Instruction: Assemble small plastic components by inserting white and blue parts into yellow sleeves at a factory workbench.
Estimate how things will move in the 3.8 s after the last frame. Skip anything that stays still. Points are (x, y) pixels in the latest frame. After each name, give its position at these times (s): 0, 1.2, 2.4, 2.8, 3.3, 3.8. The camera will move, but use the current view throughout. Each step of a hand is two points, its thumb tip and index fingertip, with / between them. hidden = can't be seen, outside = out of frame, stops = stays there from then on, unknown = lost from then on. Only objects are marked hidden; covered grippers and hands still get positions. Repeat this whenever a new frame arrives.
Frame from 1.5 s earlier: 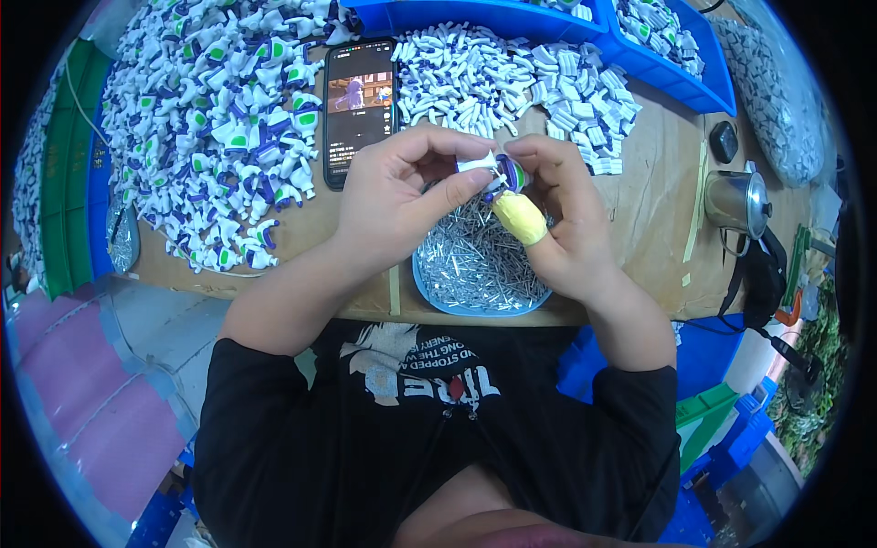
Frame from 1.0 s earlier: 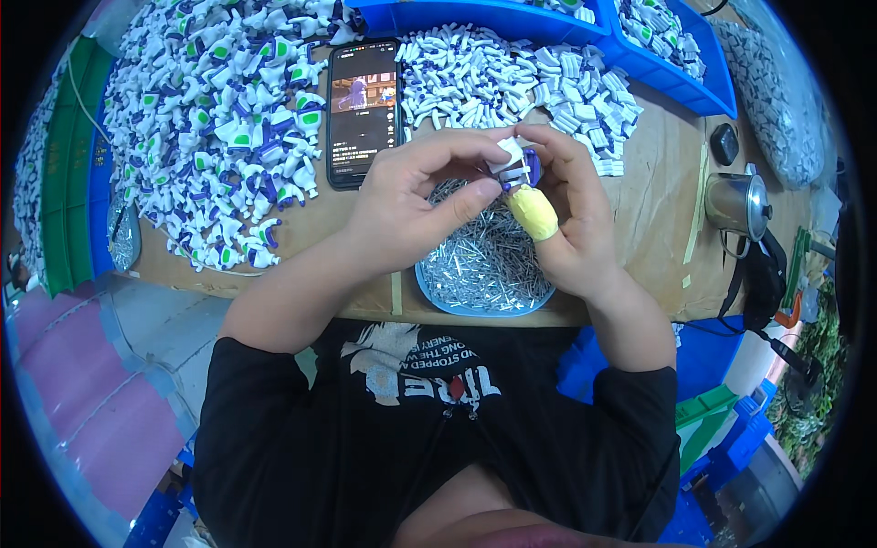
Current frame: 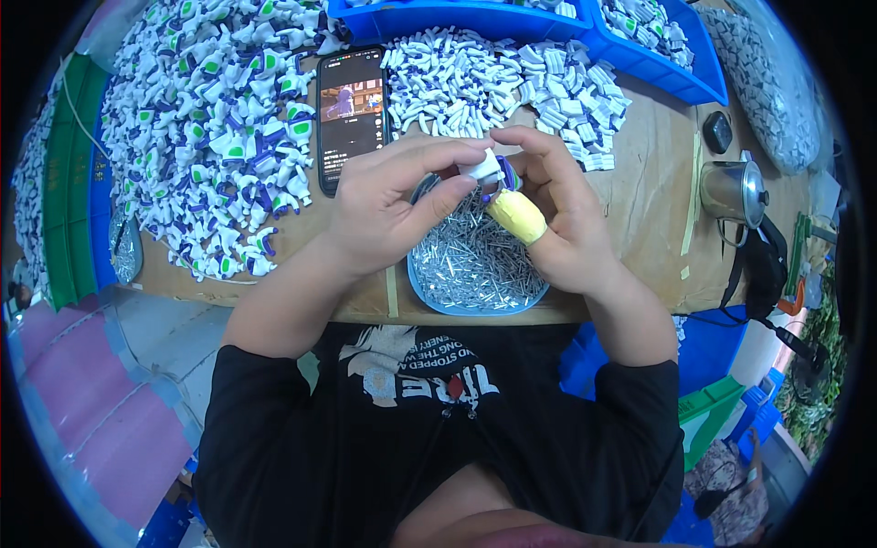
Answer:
white, purple and green toy hand assembly: (495, 173) (518, 133) (528, 190) (509, 214) (515, 255) (521, 225)
left hand: (465, 188)/(477, 139) (461, 311)/(436, 307) (504, 163)/(520, 154) (477, 203)/(484, 210) (495, 236)/(478, 270) (505, 208)/(499, 243)
right hand: (500, 205)/(498, 137) (514, 161)/(512, 114) (499, 229)/(503, 164) (494, 272)/(512, 187) (506, 308)/(506, 227) (500, 290)/(505, 196)

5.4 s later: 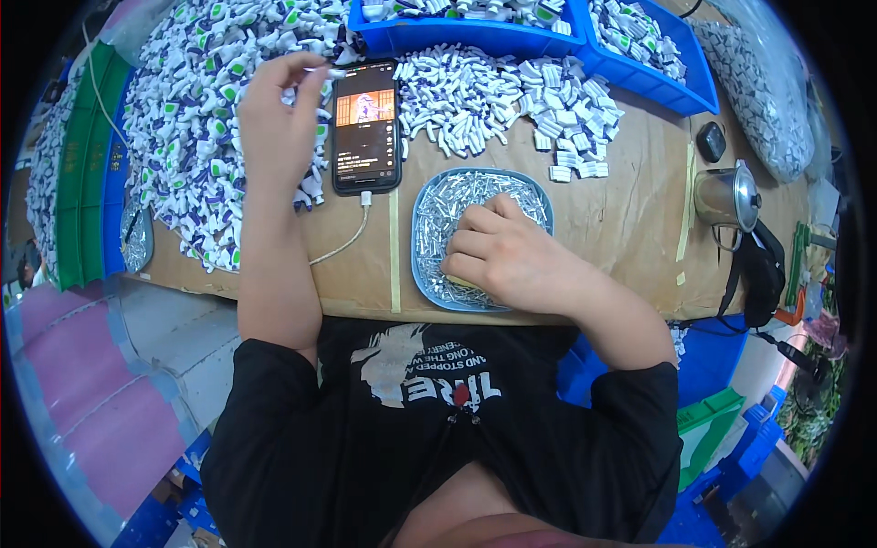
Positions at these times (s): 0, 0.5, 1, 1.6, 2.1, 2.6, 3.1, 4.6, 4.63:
white, purple and green plastic palm piece: (326, 73) (470, 167) (457, 161) (470, 158) (482, 156) (487, 158) (612, 116) (615, 185) (617, 184)
left hand: (318, 75)/(316, 65) (482, 177)/(476, 161) (445, 179)/(447, 151) (442, 181)/(439, 158) (472, 175)/(470, 166) (478, 186)/(475, 174) (514, 101)/(516, 69) (455, 74)/(445, 68) (452, 73)/(443, 67)
right hand: (479, 274)/(459, 266) (477, 262)/(458, 249) (457, 230)/(457, 217) (492, 186)/(492, 174) (495, 186)/(508, 175) (501, 193)/(517, 191) (579, 141)/(595, 137) (584, 201)/(598, 199) (587, 201)/(600, 199)

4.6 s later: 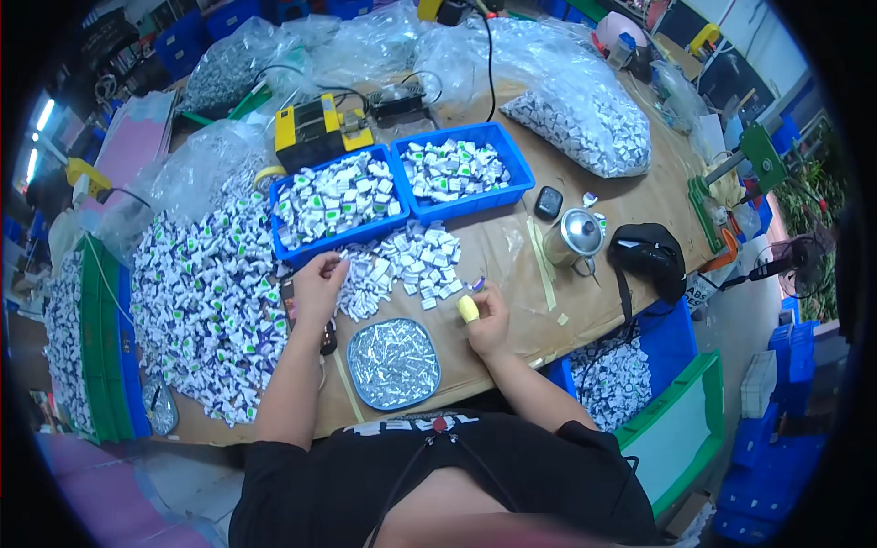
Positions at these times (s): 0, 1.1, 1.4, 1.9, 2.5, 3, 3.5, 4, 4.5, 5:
white, purple and green plastic palm piece: (478, 285) (479, 314) (466, 316) (454, 315) (452, 319) (455, 322) (470, 316) (467, 320) (469, 317) (471, 298)
narrow white plastic finger piece: (343, 256) (345, 387) (349, 383) (339, 379) (338, 381) (350, 388) (363, 386) (360, 391) (354, 388) (349, 363)
left hand: (346, 264)/(340, 260) (345, 396)/(340, 391) (352, 391)/(345, 385) (340, 384)/(334, 382) (341, 384)/(336, 383) (357, 394)/(351, 384) (369, 393)/(361, 386) (367, 397)/(359, 389) (361, 392)/(354, 387) (350, 371)/(349, 373)
right hand: (462, 307)/(469, 301) (472, 334)/(482, 303) (461, 331)/(472, 301) (450, 332)/(459, 301) (447, 337)/(456, 304) (452, 340)/(463, 304) (469, 330)/(468, 299) (469, 333)/(466, 302) (469, 329)/(467, 300) (474, 317)/(471, 286)

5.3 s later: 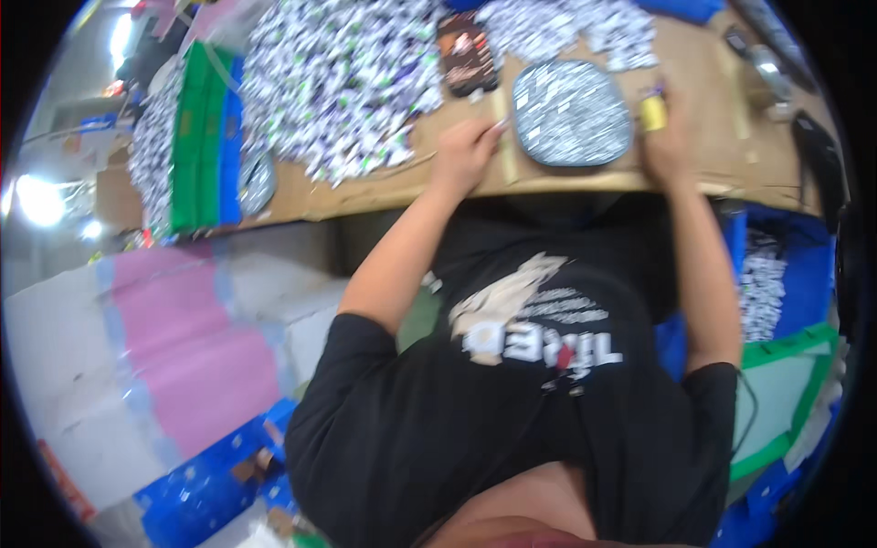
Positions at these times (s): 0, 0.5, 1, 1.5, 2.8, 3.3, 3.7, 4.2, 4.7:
white, purple and green plastic palm piece: (655, 90) (652, 96) (565, 32) (561, 62) (565, 59) (566, 63) stops
narrow white plastic finger piece: (502, 125) (573, 67) (542, 55) (552, 61) (564, 64) (564, 79) (564, 82) (555, 83) (552, 79)
wide ribbed white plastic finger piece: hidden hidden hidden hidden (526, 61) (537, 69) stops
left hand: (499, 131)/(498, 131) (558, 69)/(559, 66) (541, 59)/(541, 59) (551, 70)/(547, 65) (536, 73)/(527, 44) (543, 75)/(551, 50) (540, 79)/(550, 51) stops
right hand: (645, 108)/(660, 75) (645, 110)/(650, 83) (575, 51)/(560, 25) (572, 83)/(559, 58) (575, 77)/(558, 49) (574, 87)/(557, 60) (569, 94)/(557, 62) (565, 99)/(558, 55) (563, 92)/(560, 55)

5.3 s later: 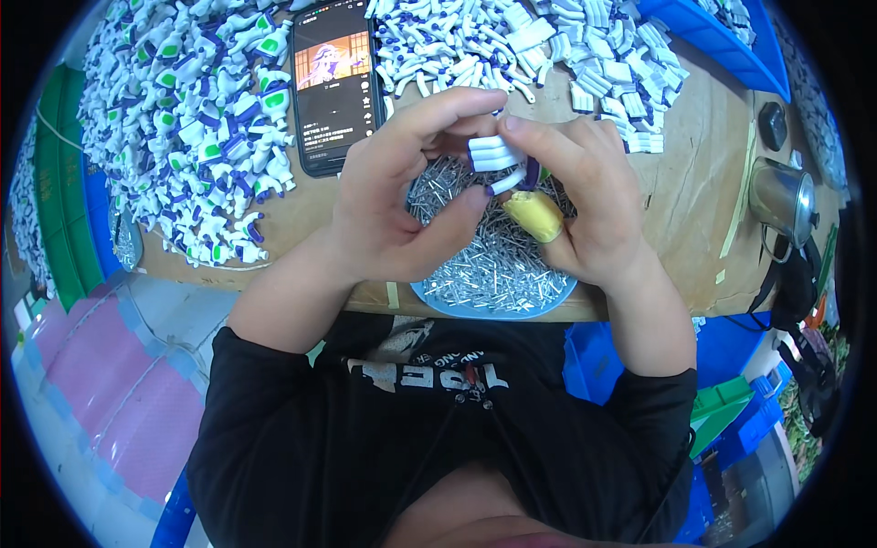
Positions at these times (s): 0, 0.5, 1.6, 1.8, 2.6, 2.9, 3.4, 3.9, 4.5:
white, purple and green plastic palm piece: (532, 167) (540, 165) (536, 171) (535, 174) (521, 242) (515, 245) (510, 241) (526, 219) (544, 202)
wide ribbed white plastic finger piece: (493, 152) (504, 154) (499, 157) (502, 164) (499, 245) (500, 244) (492, 252) (495, 222) (508, 209)
left hand: (478, 188)/(489, 84) (492, 198)/(491, 98) (485, 183)/(490, 104) (491, 182)/(497, 112) (495, 253)/(482, 238) (492, 253)/(475, 248) (490, 247)/(474, 238) (493, 207)/(496, 206) (504, 225)/(506, 198)
right hand: (515, 194)/(499, 130) (521, 183)/(520, 127) (516, 188)/(513, 132) (517, 190)/(512, 141) (512, 258)/(516, 219) (510, 259)/(511, 220) (514, 260)/(513, 220) (488, 250)/(517, 186) (502, 243)/(542, 166)

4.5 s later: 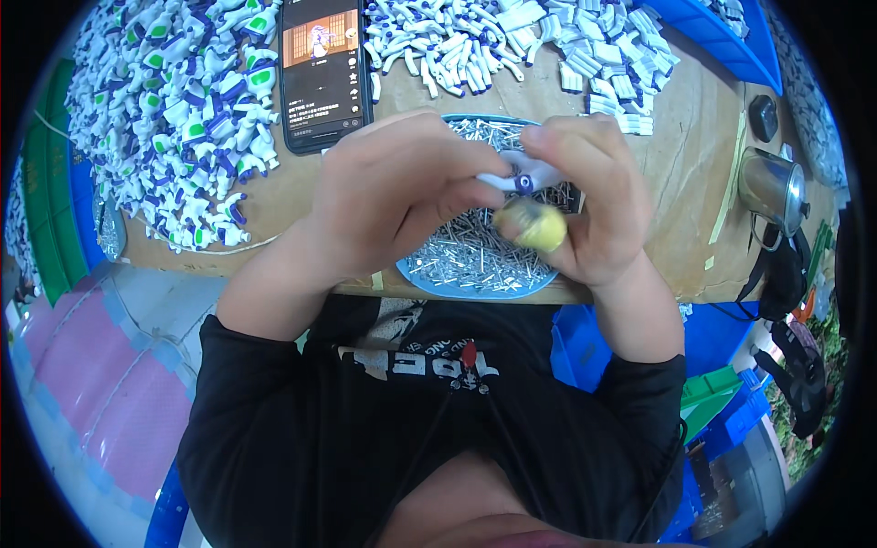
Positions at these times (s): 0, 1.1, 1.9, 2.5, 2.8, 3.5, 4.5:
white, purple and green plastic palm piece: (534, 174) (522, 184) (523, 200) (534, 184) (538, 170) (685, 1) hidden
wide ribbed white plastic finger piece: (497, 181) (491, 188) (499, 199) (507, 183) (505, 156) outside hidden
left hand: (493, 198)/(495, 170) (489, 202)/(499, 170) (495, 182)/(498, 183) (503, 165)/(510, 185) (469, 165)/(505, 162) (365, 22)/(372, 0) (316, 108)/(274, 11)
right hand: (491, 217)/(533, 136) (517, 203)/(525, 164) (469, 234)/(500, 155) (465, 230)/(506, 134) (471, 208)/(513, 118) (721, 82)/outside (491, 256)/(445, 240)

